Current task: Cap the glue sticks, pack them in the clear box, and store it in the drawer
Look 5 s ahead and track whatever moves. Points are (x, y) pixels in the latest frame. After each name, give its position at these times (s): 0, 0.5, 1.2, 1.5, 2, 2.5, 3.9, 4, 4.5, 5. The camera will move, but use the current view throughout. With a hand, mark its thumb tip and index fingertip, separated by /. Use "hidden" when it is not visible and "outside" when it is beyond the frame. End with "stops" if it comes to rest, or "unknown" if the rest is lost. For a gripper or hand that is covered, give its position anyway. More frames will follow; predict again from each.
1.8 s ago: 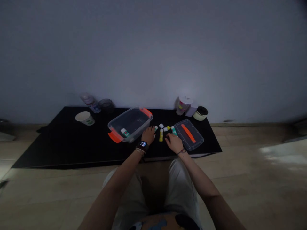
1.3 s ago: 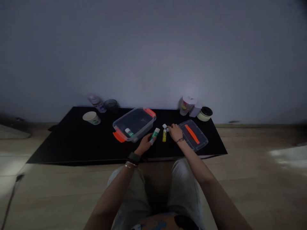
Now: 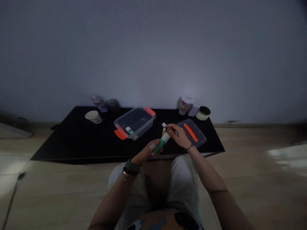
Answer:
green glue stick: (161, 144) (162, 145) (164, 146) (163, 142) (163, 138) (163, 140) hidden hidden hidden (133, 129)
white glue cap: (166, 137) (167, 140) (170, 140) (167, 135) (165, 131) hidden hidden hidden hidden (131, 126)
left hand: (159, 141)/(166, 144) (164, 145)/(165, 148) (166, 143)/(171, 147) (168, 142)/(166, 140) (167, 139)/(165, 136) (165, 142)/(164, 137) (140, 128)/(137, 125) (139, 128)/(136, 126) (142, 120)/(141, 119) (156, 138)/(158, 138)
right hand: (167, 131)/(164, 130) (167, 131)/(167, 139) (169, 133)/(170, 140) (167, 129)/(167, 134) (165, 126)/(168, 133) (165, 128)/(166, 132) (172, 138)/(171, 141) (172, 138)/(172, 141) (174, 137)/(175, 139) (163, 134)/(165, 128)

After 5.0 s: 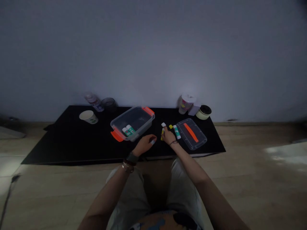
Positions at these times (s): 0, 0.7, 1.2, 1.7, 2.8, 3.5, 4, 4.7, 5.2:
yellow glue stick: (163, 134) (160, 134) (158, 137) (159, 137) (165, 144) (165, 142) (165, 139) (163, 139) (140, 122)
yellow glue cap: (171, 127) (170, 127) (168, 126) (165, 132) (170, 141) (171, 140) (170, 136) (170, 135) (137, 116)
left hand: (156, 139)/(157, 139) (162, 137)/(156, 136) (160, 138)/(159, 139) (159, 138)/(160, 140) (167, 144)/(166, 144) (167, 143)/(166, 143) (166, 142)/(164, 137) (165, 143)/(166, 139) (141, 120)/(139, 114)
right hand: (162, 134)/(164, 128) (171, 126)/(171, 124) (167, 125)/(166, 124) (165, 132)/(164, 128) (170, 132)/(175, 140) (172, 130)/(174, 139) (171, 128)/(173, 138) (164, 131)/(168, 135) (175, 138)/(173, 134)

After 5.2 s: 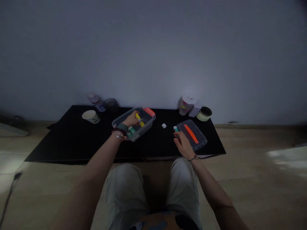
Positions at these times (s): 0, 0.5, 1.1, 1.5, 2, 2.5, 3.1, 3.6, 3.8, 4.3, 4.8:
yellow glue stick: (141, 123) (137, 125) (137, 127) stops
yellow glue cap: (138, 116) (137, 120) (135, 124) (135, 127) stops
green glue stick: (176, 130) (176, 130) (176, 130) (176, 130) (169, 135) (153, 144) (154, 143) (156, 150) (157, 151) (160, 152) (163, 144)
white glue cap: (164, 126) (164, 126) (164, 126) (164, 126) (164, 126) (164, 125) (161, 128) (160, 139) (162, 141) (165, 145) (167, 138)
left hand: (142, 120)/(140, 115) (141, 129)/(138, 127) (140, 125)/(138, 122) (155, 134)/(156, 132) (159, 142)/(158, 140) (157, 141)/(156, 141) (158, 142)/(156, 143) (158, 144)/(159, 146) (157, 147)/(161, 150) (164, 149)/(163, 153) (164, 144)/(163, 138)
right hand: (175, 139)/(173, 135) (177, 139)/(176, 137) (178, 137)/(178, 136) (176, 133)/(178, 130) (167, 136)/(170, 128) (163, 127)/(164, 121) (162, 127)/(161, 125) (161, 139)/(160, 135) (163, 141)/(161, 135) (164, 139)/(169, 144) (166, 132)/(169, 140)

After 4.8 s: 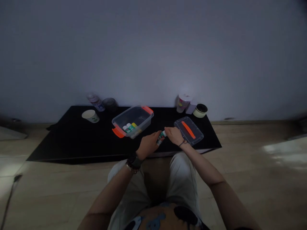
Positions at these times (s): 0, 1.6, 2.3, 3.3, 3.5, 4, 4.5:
green glue stick: (161, 138) (157, 134) (141, 115) (141, 114) (151, 122) stops
white glue cap: (165, 133) (161, 129) (138, 109) (154, 118) (159, 121) stops
clear box with orange latches: (132, 122) (132, 122) (132, 122) (132, 122) (134, 122) (143, 123) (155, 126)
left hand: (162, 138)/(161, 133) (161, 136)/(161, 134) (140, 116)/(137, 115) (141, 120)/(141, 120) (140, 132)/(139, 128) (137, 136)/(143, 131) (146, 139)/(154, 136)
right hand: (164, 128)/(166, 136) (162, 128)/(163, 129) (169, 141)/(168, 141) (168, 142)/(167, 142) (168, 142)/(168, 143) (172, 141)/(172, 142) (185, 134)/(185, 133)

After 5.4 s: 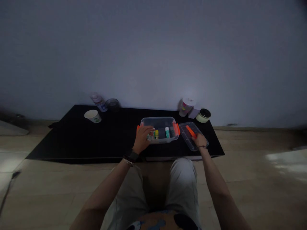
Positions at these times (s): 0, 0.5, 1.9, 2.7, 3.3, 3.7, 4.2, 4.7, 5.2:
clear lid with orange handle: (193, 135) (181, 122) (160, 127) stops
left hand: (151, 133)/(155, 131) (143, 122)/(144, 119) (144, 124)/(143, 118) (156, 122)/(154, 115) (156, 122)/(153, 115) (156, 122)/(153, 115) (156, 122)/(154, 115) (147, 119)/(143, 120) (147, 121)/(146, 114)
right hand: (193, 137)/(195, 136) (184, 126)/(184, 122) (164, 125)/(166, 118) (164, 125)/(165, 118) (173, 121)/(176, 118) (175, 123)/(171, 113) (167, 122)/(169, 114) stops

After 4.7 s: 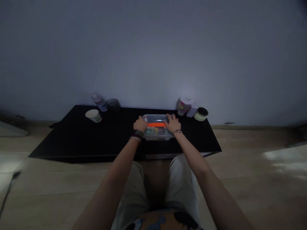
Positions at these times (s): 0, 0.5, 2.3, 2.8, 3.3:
left hand: (146, 118)/(142, 119) (146, 119)/(145, 113) (148, 118)/(149, 115) (150, 118)/(150, 115) (159, 126)/(158, 121)

